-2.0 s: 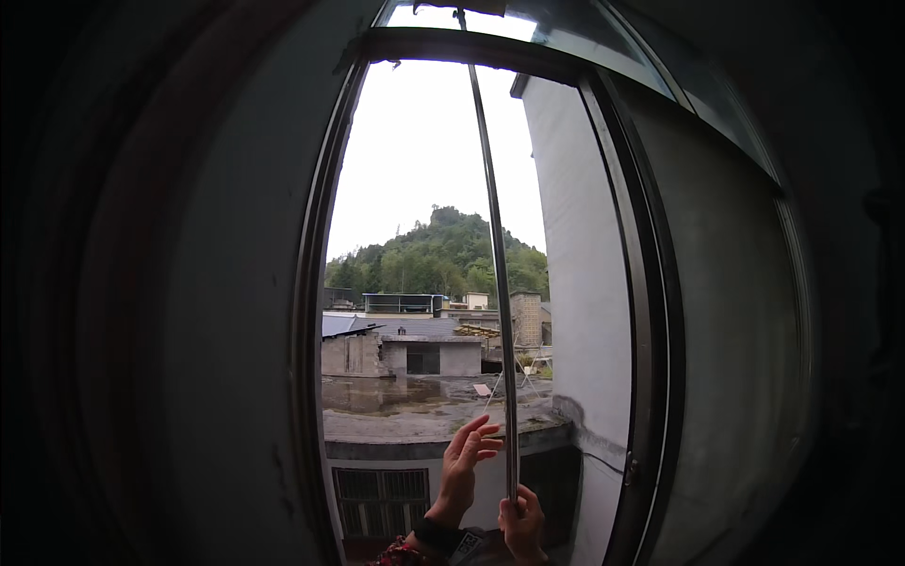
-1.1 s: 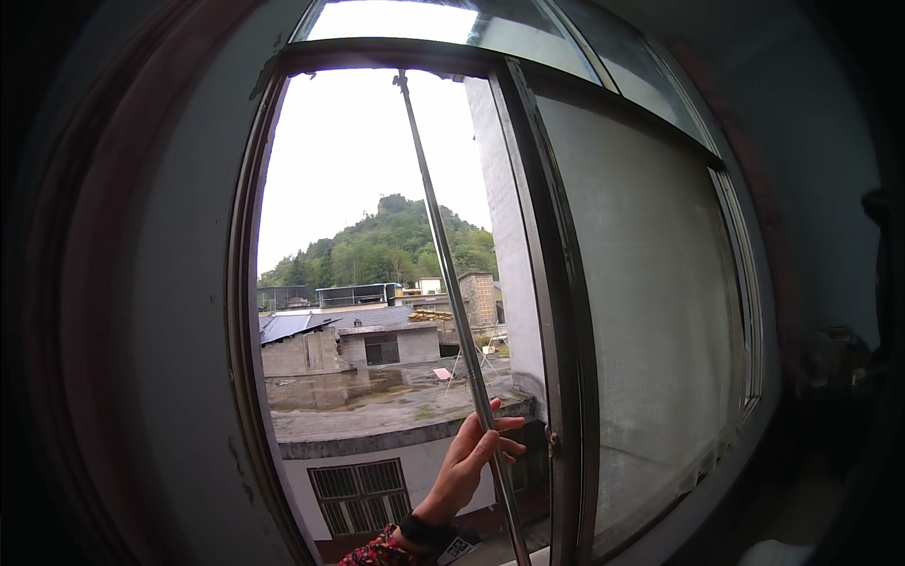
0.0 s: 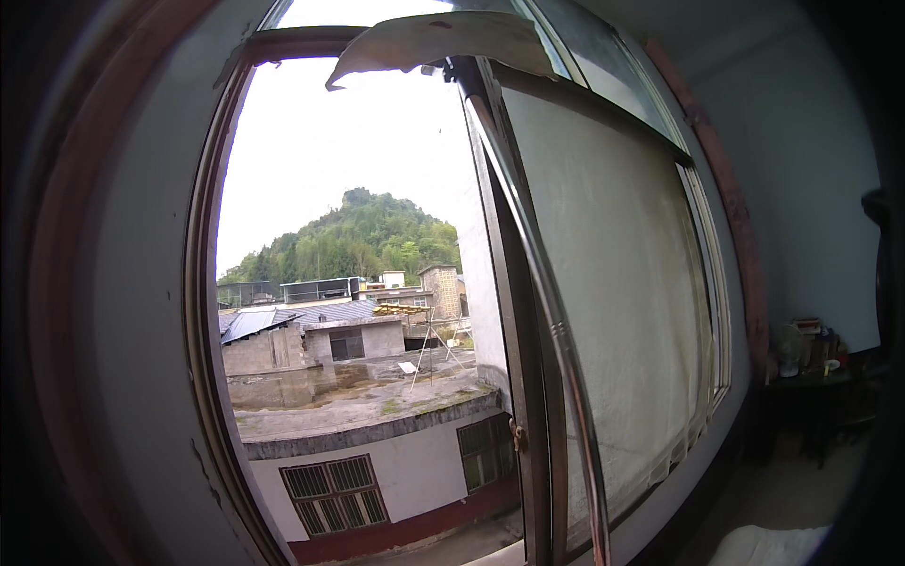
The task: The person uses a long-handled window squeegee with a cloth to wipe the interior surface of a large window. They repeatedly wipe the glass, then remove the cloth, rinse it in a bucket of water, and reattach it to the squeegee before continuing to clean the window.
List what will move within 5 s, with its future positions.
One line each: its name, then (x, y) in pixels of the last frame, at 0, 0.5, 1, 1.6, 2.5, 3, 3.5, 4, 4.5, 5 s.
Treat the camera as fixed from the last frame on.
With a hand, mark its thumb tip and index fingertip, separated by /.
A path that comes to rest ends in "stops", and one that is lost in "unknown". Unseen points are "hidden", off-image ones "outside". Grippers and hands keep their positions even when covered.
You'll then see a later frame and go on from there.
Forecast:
long-handled metal squeegee with cloth: (544, 290) (603, 231) (559, 214) (521, 64) (600, 194) (549, 120) (556, 201) (507, 101) outside (490, 79)
left hand: outside/(621, 562) (626, 352)/(637, 324) (541, 236)/(556, 225) (491, 300)/(520, 304) (501, 336)/(523, 345) (496, 336)/(518, 345) (506, 349)/(528, 358) (493, 355)/(519, 362) (435, 339)/(466, 341) (470, 349)/(498, 355)
right hand: outside/(529, 553) outside/(560, 548) (573, 509)/(583, 478) (581, 193)/(585, 169) (659, 486)/(676, 453) (639, 331)/(648, 289) (630, 492)/(642, 459) (603, 296)/(612, 248) (422, 38)/(431, 17) (626, 315)/(635, 250)

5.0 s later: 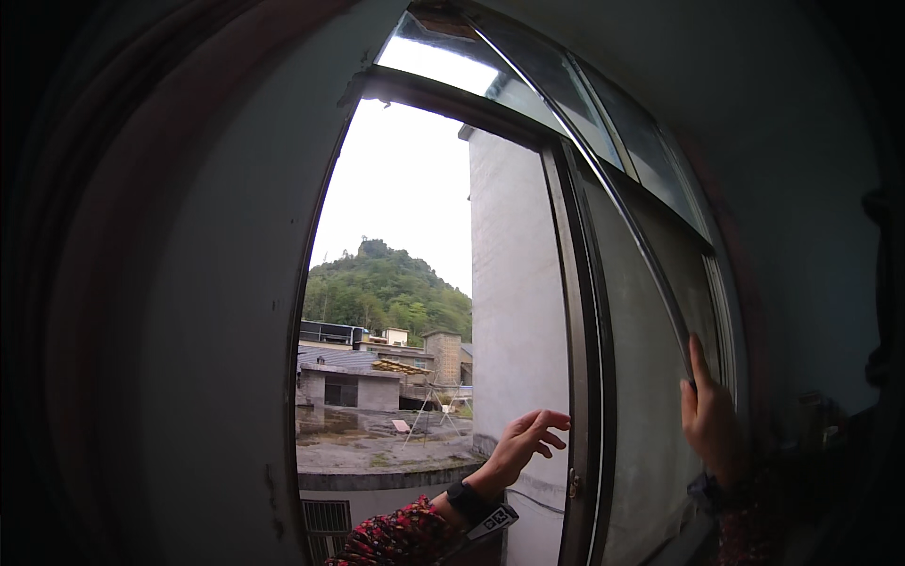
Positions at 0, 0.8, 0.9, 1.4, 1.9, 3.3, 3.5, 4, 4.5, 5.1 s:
long-handled metal squeegee with cloth: (605, 181) (518, 70) (495, 61) (562, 143) (606, 283) (667, 289) (666, 233) (634, 156) (670, 204) (697, 330)
left hand: (547, 412)/(566, 420) (511, 410)/(533, 418) (503, 407)/(524, 414) (517, 380)/(536, 386) (577, 332)/(579, 323) (686, 365)/(677, 343) (695, 416)/(701, 393) (661, 426)/(671, 413) (646, 433)/(656, 424) (643, 429)/(652, 422)
right hand: (685, 386)/(697, 336) (574, 137)/(573, 113) (537, 118)/(536, 98) (628, 281)/(635, 234) (664, 531)/(676, 500) (698, 508)/(709, 484) (708, 384)/(717, 353) (663, 225)/(665, 208) (702, 292)/(705, 276) (710, 556)/(724, 533)

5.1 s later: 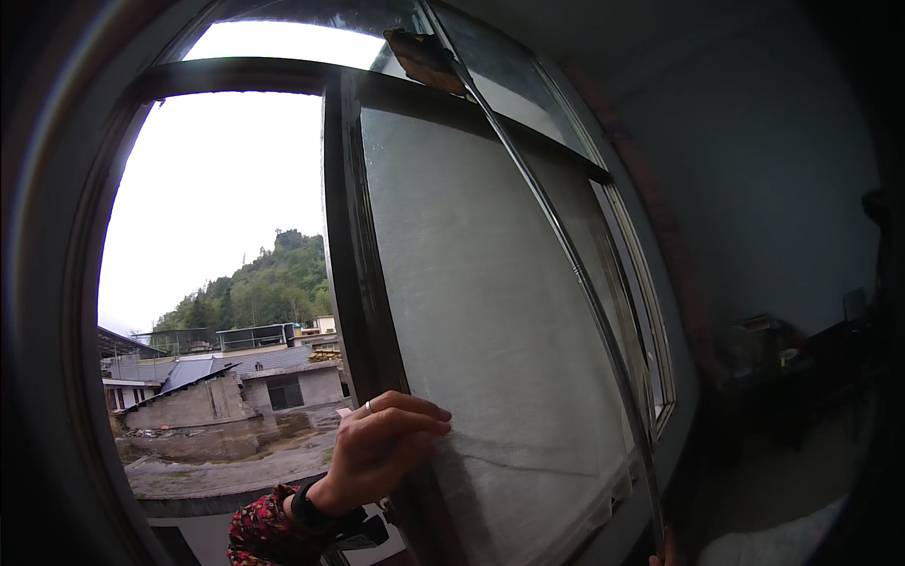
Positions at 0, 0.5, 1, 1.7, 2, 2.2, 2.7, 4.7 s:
long-handled metal squeegee with cloth: (577, 265) (518, 132) (467, 87) (568, 271) (549, 276) (537, 271) (438, 287) (340, 420)
left hand: (429, 439)/(441, 428) (406, 441)/(421, 439) (369, 449)/(379, 442) (442, 469)/(453, 451) (516, 486)/(513, 420) (524, 479)/(502, 402) (454, 478)/(461, 436) outside
right hand: (650, 554)/(665, 524) (597, 281)/(602, 244) (514, 175)/(523, 149) outside/(618, 546) outside outside outside (409, 553)/(410, 550)

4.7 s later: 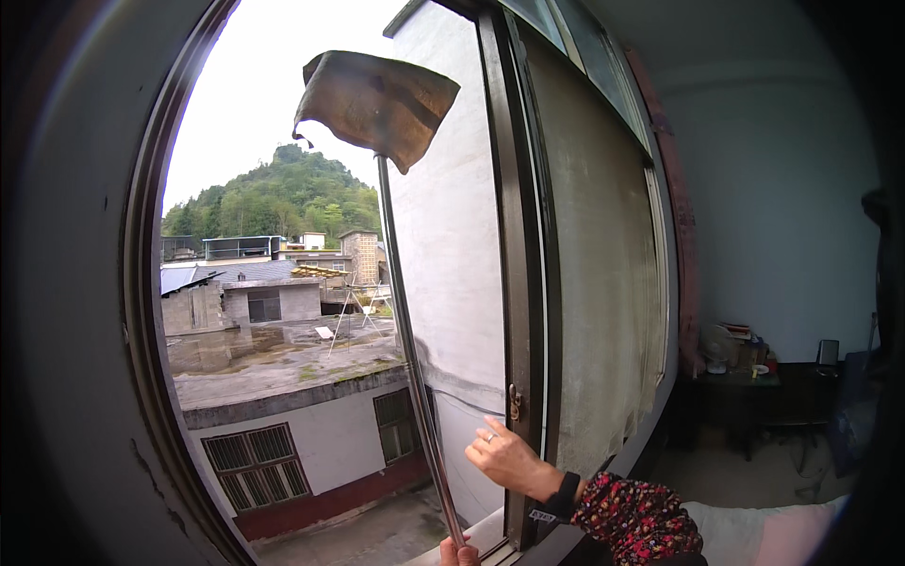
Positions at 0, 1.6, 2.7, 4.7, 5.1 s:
long-handled metal squeegee with cloth: (404, 325) (420, 307) (435, 313) (444, 274) (448, 270)
left hand: (471, 552)/(463, 539) (496, 471)/(499, 465) (509, 457)/(512, 456) (448, 260)/(449, 268) (447, 266)/(448, 273)
right hand: (482, 457)/(482, 454) (481, 405)/(469, 382) (491, 402)/(479, 381) (503, 490)/(490, 488) (484, 470)/(472, 465)

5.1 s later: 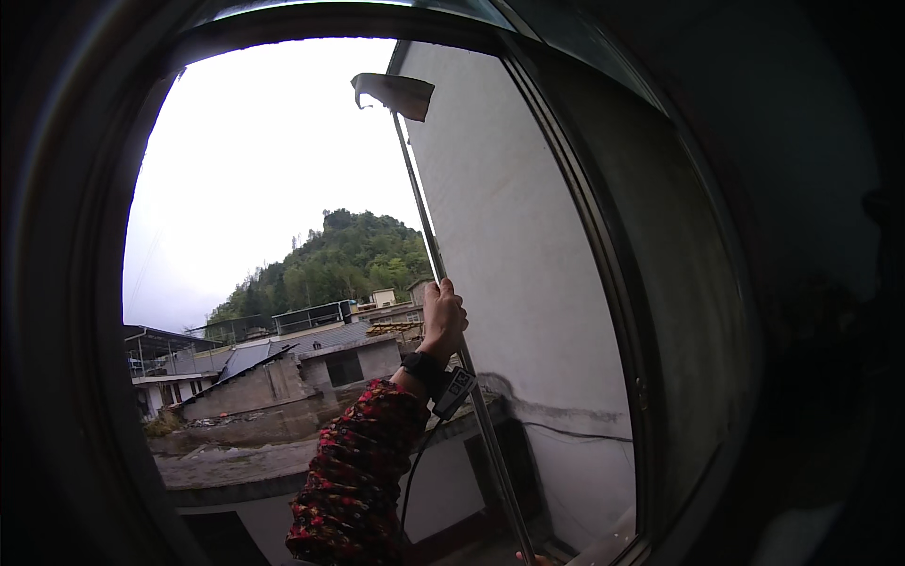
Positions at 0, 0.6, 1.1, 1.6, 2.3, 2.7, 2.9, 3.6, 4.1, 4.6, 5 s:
long-handled metal squeegee with cloth: (441, 283) (470, 209) (472, 124) (480, 107) (493, 178) (509, 210) (498, 157) (497, 240) (495, 238) (484, 235) (474, 270)
left hand: (444, 279)/(449, 289) (461, 296)/(468, 298) (455, 313)/(465, 314) (430, 334)/(442, 337) (471, 332)/(479, 334) (530, 347)/(528, 332) (510, 316)/(504, 306) (506, 294)/(511, 292) (503, 305)/(511, 305) (497, 299)/(505, 300) (499, 380)/(506, 387)
right hand: (544, 563)/(530, 554) (522, 394)/(525, 376) (492, 188)/(490, 195) (493, 157)/(489, 166) (514, 358)/(523, 348) (531, 406)/(541, 393) (519, 288)/(529, 276) (522, 475)/(523, 469) (503, 475)/(501, 477) (492, 470)/(495, 474) (483, 504)/(484, 508)

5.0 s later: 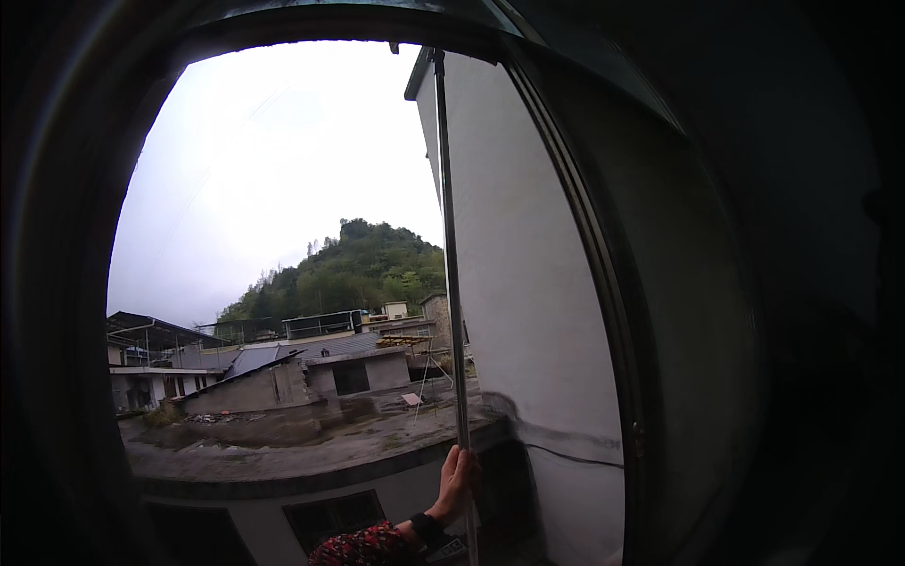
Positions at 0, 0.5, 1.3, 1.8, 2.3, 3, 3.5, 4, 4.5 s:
long-handled metal squeegee with cloth: (454, 304) (408, 270) (357, 269) (339, 300) (312, 309) (266, 319) (246, 302) (286, 314) (372, 324)
left hand: (464, 445)/(472, 453) (415, 361)/(422, 379) (380, 400)/(388, 416) (380, 454)/(392, 464) (382, 497)/(396, 503) (345, 511)/(361, 517) (296, 458)/(313, 471) (342, 467)/(355, 479) (406, 478)/(412, 488)
right hand: (444, 563)/(446, 565) (424, 543)/(427, 545) (411, 563)/(414, 561) outside outside outside outside outside outside

